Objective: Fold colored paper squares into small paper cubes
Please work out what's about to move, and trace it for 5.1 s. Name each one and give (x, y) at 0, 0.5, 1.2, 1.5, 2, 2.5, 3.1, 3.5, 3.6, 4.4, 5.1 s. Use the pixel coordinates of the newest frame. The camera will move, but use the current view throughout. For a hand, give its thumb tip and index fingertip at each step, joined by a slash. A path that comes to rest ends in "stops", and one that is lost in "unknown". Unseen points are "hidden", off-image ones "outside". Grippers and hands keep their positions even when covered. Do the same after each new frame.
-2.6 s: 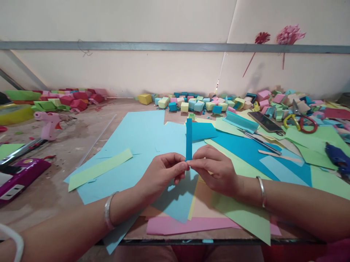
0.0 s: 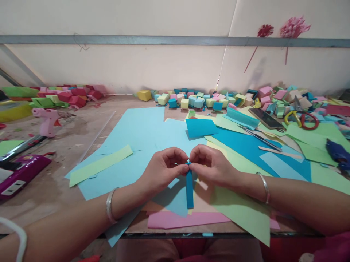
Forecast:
narrow teal paper strip: (190, 187) (191, 191) (188, 153) (190, 153) (191, 155) (190, 156) (193, 164) (184, 158) (183, 159) (189, 182) (190, 184)
left hand: (193, 168)/(187, 162) (193, 166)/(188, 163) (191, 162)/(185, 162) (192, 163)/(185, 164) (194, 174)/(188, 165) (191, 169)/(188, 167) (192, 172)/(187, 168) (192, 173)/(189, 169) (192, 172)/(188, 168) (193, 170)/(189, 168) (194, 168)/(184, 167)
right hand: (193, 168)/(192, 164) (194, 168)/(193, 170) (190, 165)/(193, 166) (189, 168)/(195, 167) (191, 174)/(196, 166) (191, 170)/(195, 167) (187, 171)/(191, 167) (191, 174)/(193, 167) (190, 174)/(192, 168) (197, 170)/(193, 172) (195, 169)/(192, 172)

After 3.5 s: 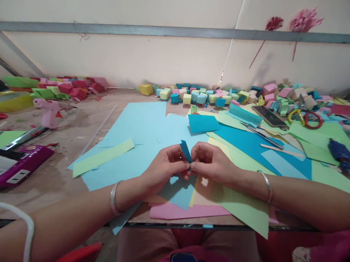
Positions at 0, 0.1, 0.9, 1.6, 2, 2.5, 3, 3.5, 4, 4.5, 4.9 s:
narrow teal paper strip: (186, 152) (185, 154) (190, 176) (191, 178) (194, 159) (193, 156) (192, 155) (191, 153) (191, 162) (194, 162) (192, 167)
left hand: (194, 167)/(191, 163) (193, 167)/(190, 162) (195, 165)/(191, 162) (196, 163)/(186, 161) (192, 156)/(183, 157) (194, 159)/(186, 159) (196, 166)/(189, 160) (193, 162)/(191, 160) (194, 161)/(190, 160) (193, 160)/(191, 161) (194, 164)/(189, 161)
right hand: (192, 168)/(195, 162) (192, 169)/(194, 163) (199, 165)/(194, 166) (196, 163)/(194, 167) (193, 160)/(191, 162) (192, 162)/(197, 159) (192, 167)/(199, 158) (192, 163)/(196, 160) (196, 162)/(193, 160) stops

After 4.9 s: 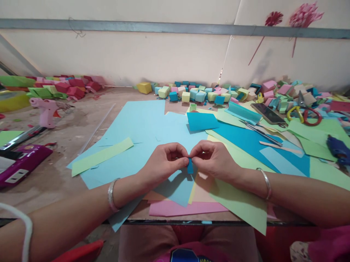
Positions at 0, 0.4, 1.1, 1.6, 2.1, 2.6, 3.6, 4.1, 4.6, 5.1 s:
narrow teal paper strip: (190, 165) (189, 165) (191, 160) (189, 156) (188, 151) (191, 157) (187, 152) (187, 159) (186, 160) (187, 165)
left hand: (193, 162)/(188, 159) (190, 161)/(189, 160) (190, 153)/(188, 158) (186, 150)/(186, 148) (188, 151)/(186, 149) (190, 157)/(188, 159) (187, 156)/(192, 152) (187, 161)/(194, 161) (182, 160)/(193, 156) (184, 163)/(194, 162)
right hand: (195, 160)/(190, 159) (192, 161)/(194, 160) (194, 153)/(194, 153) (195, 163)/(185, 152) (197, 155)/(187, 156) (194, 159)/(190, 160) (190, 159)/(194, 158) (188, 164)/(195, 159) (190, 161)/(192, 160) (191, 166)/(193, 164)

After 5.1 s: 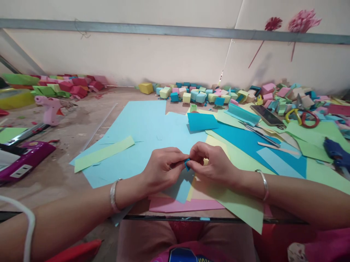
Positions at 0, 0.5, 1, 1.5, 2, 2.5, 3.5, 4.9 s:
narrow teal paper strip: (187, 163) (188, 160) (188, 154) (186, 154) (188, 155) stops
left hand: (184, 162)/(194, 161) (190, 164)/(193, 164) (189, 156)/(189, 162) (188, 147)/(186, 161) (190, 150)/(184, 165) (191, 163)/(193, 165) (191, 155)/(190, 165) (190, 156)/(190, 166)
right hand: (191, 164)/(193, 162) (191, 162)/(194, 162) (194, 157)/(189, 154) (193, 160)/(189, 162) (193, 158)/(192, 164) (193, 159)/(193, 156) (191, 156)/(191, 161) (190, 157)/(192, 157)

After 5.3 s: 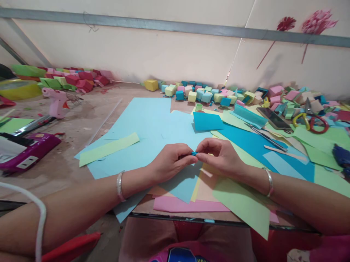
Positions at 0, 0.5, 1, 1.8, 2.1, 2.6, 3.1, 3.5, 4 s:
narrow teal paper strip: (194, 154) (194, 166) (191, 162) (187, 178) (190, 156) (217, 118) (247, 105) (254, 97) (235, 119)
left hand: (197, 158)/(189, 165) (204, 172)/(184, 177) (200, 168)/(189, 178) (198, 183)/(188, 194) (196, 156)/(188, 169) (195, 153)/(189, 164) (197, 158)/(185, 167) (197, 159)/(185, 168) (196, 161)/(183, 168)
right hand: (197, 156)/(198, 155) (202, 169)/(211, 174) (197, 167)/(203, 176) (202, 186)/(213, 192) (201, 160)/(205, 167) (218, 117)/(219, 127) (248, 110)/(251, 119) (255, 98)/(250, 104) (263, 102)/(257, 97)

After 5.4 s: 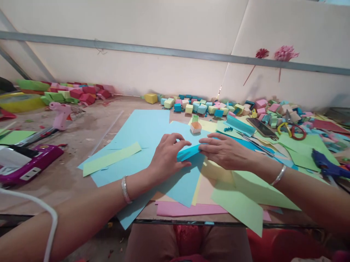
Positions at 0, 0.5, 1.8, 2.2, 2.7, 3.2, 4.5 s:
teal paper rectangle: (189, 152) (195, 158) (197, 162) (197, 162) (199, 161) (198, 161) (196, 162)
left hand: (189, 160)/(190, 146) (190, 161)/(187, 167) (188, 164)/(185, 164) (190, 163)/(188, 164) (196, 167)/(196, 171) (186, 166)/(185, 174) (188, 164)/(186, 165)
right hand: (208, 155)/(202, 158) (209, 161)/(208, 163) (213, 164)/(217, 165) (214, 160)/(214, 166) (217, 174)/(219, 182) (221, 169)/(222, 178) (210, 165)/(212, 169)

